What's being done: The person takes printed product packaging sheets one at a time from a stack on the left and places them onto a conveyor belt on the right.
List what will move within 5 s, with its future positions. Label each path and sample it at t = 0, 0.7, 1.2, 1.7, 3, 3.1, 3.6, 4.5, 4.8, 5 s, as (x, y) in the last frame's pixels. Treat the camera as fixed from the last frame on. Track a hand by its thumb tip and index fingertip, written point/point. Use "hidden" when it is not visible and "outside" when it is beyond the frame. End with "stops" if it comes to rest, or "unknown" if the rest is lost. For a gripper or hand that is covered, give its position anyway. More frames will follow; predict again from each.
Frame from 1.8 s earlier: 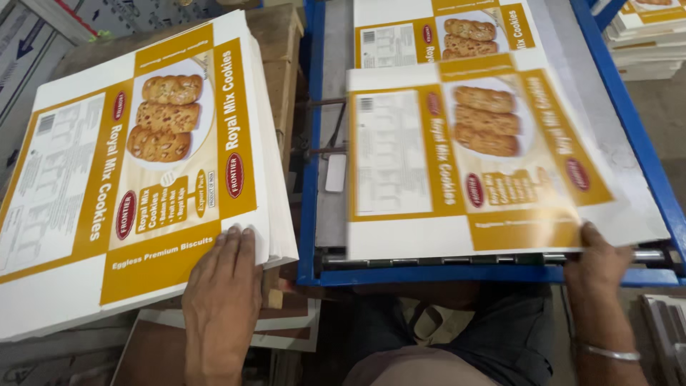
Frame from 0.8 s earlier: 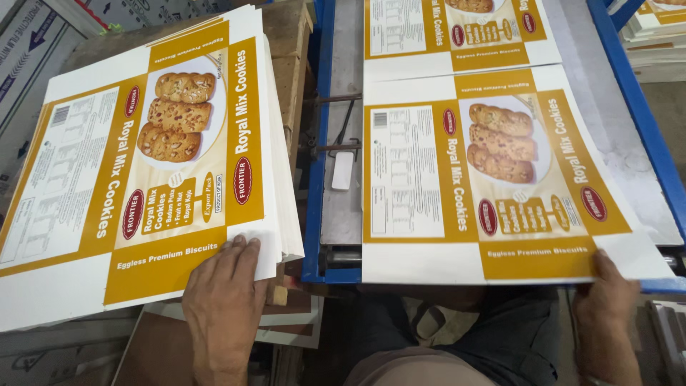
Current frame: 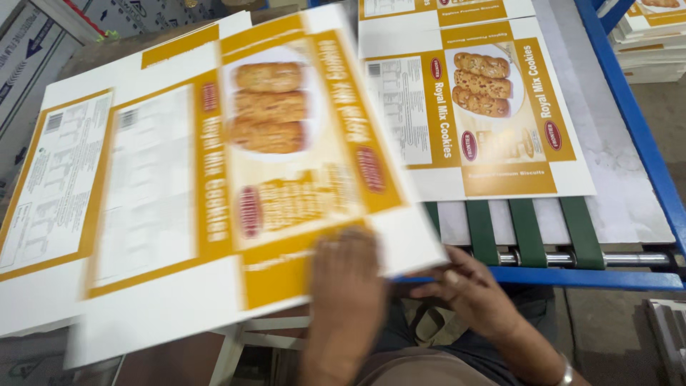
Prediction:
printed cookie packaging sheet: (247, 182) (497, 165) (493, 207) (486, 160) (431, 41) (431, 41) (431, 41) (431, 41) hidden hidden
printed cookie packaging sheet: (70, 177) (70, 177) (70, 177) (70, 177) (485, 160) (487, 169) (489, 188) (454, 91) stops
printed cookie packaging sheet: hidden hidden hidden hidden (146, 166) (146, 166) (146, 166) (199, 169) (316, 162) (418, 151)
left hand: (382, 275)/(373, 239) (256, 266)/(250, 238) (255, 275)/(247, 245) (260, 279)/(255, 242) (264, 259)/(256, 229) (270, 262)/(256, 232) (260, 267)/(257, 235) (329, 251)/(318, 217) (391, 281)/(367, 232) (315, 268)/(283, 225)
right hand: (449, 270)/(429, 246) (617, 245)/(642, 228) (635, 318)/(644, 306) (562, 252)/(554, 243) (615, 245)/(634, 230) (616, 256)/(630, 239) (627, 299)/(636, 286) (458, 252)/(436, 234) (471, 223)/(470, 204) (555, 214)/(564, 194)

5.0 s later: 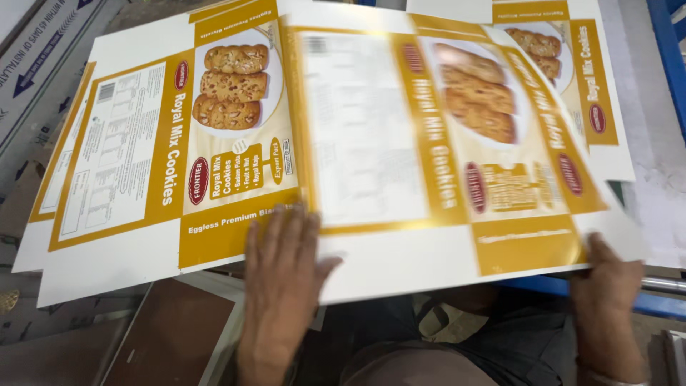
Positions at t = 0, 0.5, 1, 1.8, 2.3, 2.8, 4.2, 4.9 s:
printed cookie packaging sheet: (456, 150) (529, 195) (525, 195) (550, 102) (550, 102) (550, 102) (550, 102) hidden
printed cookie packaging sheet: (188, 145) (207, 143) (214, 142) (225, 148) (435, 167) (534, 194) (514, 17) (514, 17)
printed cookie packaging sheet: hidden hidden hidden (187, 126) (187, 126) (187, 126) (238, 154) (511, 169)
left hand: (339, 261)/(311, 213) (299, 248)/(292, 214) (286, 250)/(285, 214) (308, 248)/(305, 208) (360, 273)/(335, 226) (295, 233)/(287, 212) (371, 254)/(366, 219) (287, 233)/(266, 202)
right hand: (594, 232)/(606, 212) (651, 310)/(663, 289) (646, 312)/(665, 293) (495, 262)/(474, 245) (585, 239)/(590, 221) (657, 309)/(674, 294) (485, 275)/(462, 253) (620, 258)/(623, 242)

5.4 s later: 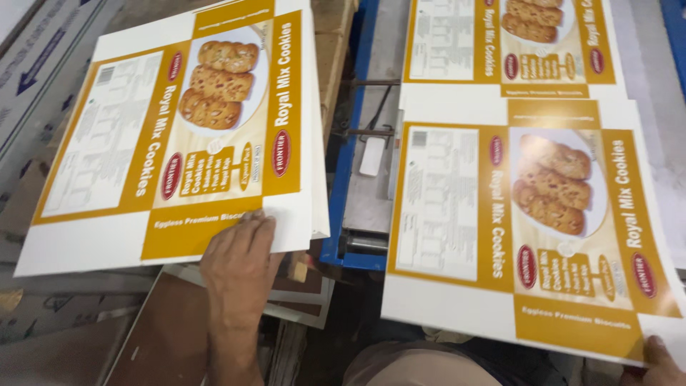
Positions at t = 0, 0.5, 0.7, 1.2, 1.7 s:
printed cookie packaging sheet: (525, 214) (538, 180) (542, 158) (569, 88) (569, 88)
printed cookie packaging sheet: (182, 134) (182, 134) (182, 134) (171, 134) (370, 162)
left hand: (281, 243)/(268, 220) (274, 248)/(267, 218) (275, 248)/(267, 217) (217, 225)/(216, 197) (381, 280)/(358, 229)
right hand: (646, 327)/(654, 316) (647, 279)/(659, 272) (602, 260)/(594, 257) (527, 258)/(512, 246) (517, 224)/(505, 213)

